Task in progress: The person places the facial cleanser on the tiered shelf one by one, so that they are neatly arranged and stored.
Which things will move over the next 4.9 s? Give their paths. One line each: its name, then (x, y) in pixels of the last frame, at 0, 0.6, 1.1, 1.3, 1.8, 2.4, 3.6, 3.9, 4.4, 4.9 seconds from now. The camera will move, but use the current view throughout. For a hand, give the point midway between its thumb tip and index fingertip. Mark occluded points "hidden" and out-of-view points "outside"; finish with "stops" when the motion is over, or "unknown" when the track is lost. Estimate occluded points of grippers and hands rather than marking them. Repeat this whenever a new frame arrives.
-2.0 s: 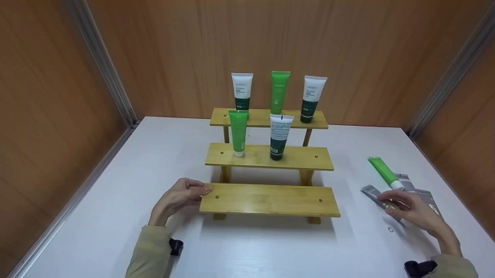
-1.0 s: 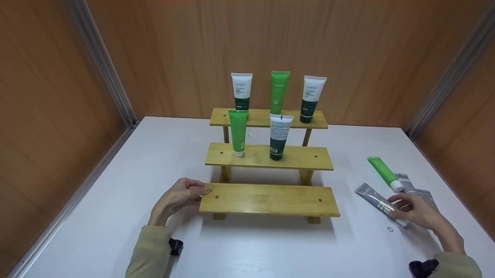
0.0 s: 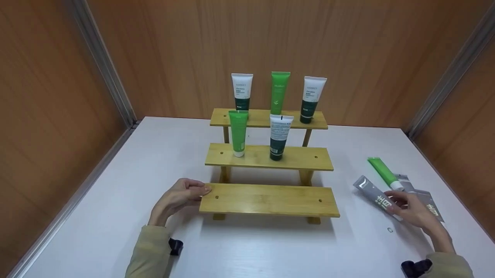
gray facial cleanser tube: (377, 197) (371, 185) (363, 178) (360, 176) (355, 172) (353, 169) (359, 163) (357, 160) (349, 151) (339, 142)
right hand: (383, 202) (377, 193) (370, 187) (366, 185) (362, 181) (358, 177) (355, 172) (352, 168) (343, 159) (332, 149)

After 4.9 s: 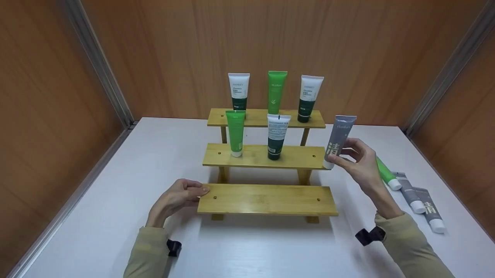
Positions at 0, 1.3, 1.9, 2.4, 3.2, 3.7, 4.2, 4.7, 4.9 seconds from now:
gray facial cleanser tube: (337, 141) (311, 135) stops
right hand: (330, 148) (305, 142) (304, 142) (311, 144) (369, 166) (373, 175) (376, 177) (378, 179) (379, 181)

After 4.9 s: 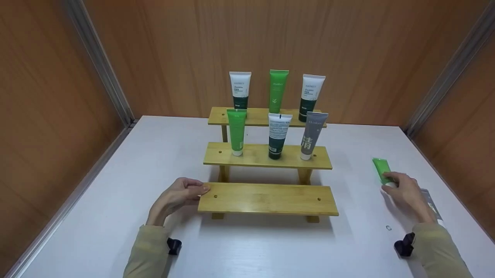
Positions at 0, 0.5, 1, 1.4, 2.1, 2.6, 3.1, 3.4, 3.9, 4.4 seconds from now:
green facial cleanser tube: (384, 173) (382, 180) (382, 190) (380, 190) (377, 189) (374, 186) (368, 183) (368, 182) (363, 181) (351, 179)
right hand: (380, 181) (381, 186) (378, 188) (377, 187) (374, 187) (371, 183) (366, 181) (365, 180) (360, 178) (344, 177)

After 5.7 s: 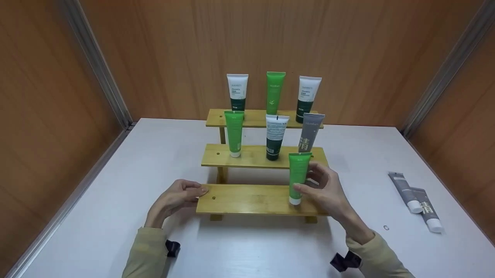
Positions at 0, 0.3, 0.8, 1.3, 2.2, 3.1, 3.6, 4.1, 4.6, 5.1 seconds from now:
green facial cleanser tube: (298, 178) (287, 176) (274, 172) (264, 172) (262, 177) (258, 176) (240, 178) (232, 179) stops
right hand: (292, 174) (283, 173) (270, 170) (259, 170) (258, 174) (253, 174) (235, 176) (227, 176) (227, 177) (266, 180)

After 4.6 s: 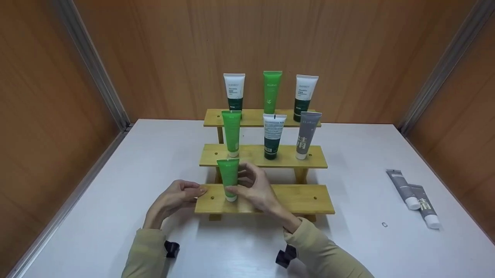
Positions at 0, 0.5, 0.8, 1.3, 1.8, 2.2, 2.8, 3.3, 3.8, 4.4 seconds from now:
gray facial cleanser tube: (403, 188) (403, 188) (403, 188) (403, 188) (400, 185) (401, 187) (389, 192) (381, 197) stops
right hand: (225, 177) (264, 179) (318, 181) (380, 187) (389, 187) (392, 188) (386, 189) (383, 190) (380, 194) (378, 194)

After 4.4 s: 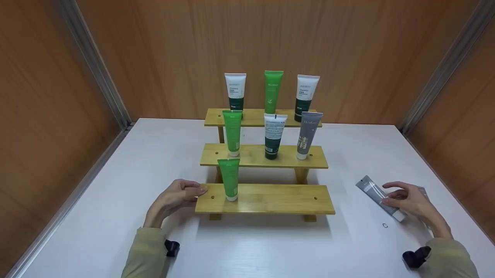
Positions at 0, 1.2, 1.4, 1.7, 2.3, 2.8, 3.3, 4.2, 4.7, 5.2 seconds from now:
gray facial cleanser tube: (380, 198) (376, 184) (376, 182) (375, 179) (370, 176) (364, 174) (354, 172) (322, 175) (303, 178) (286, 182)
right hand: (379, 195) (376, 183) (376, 180) (375, 178) (369, 175) (363, 172) (353, 170) (320, 173) (300, 176) (284, 179)

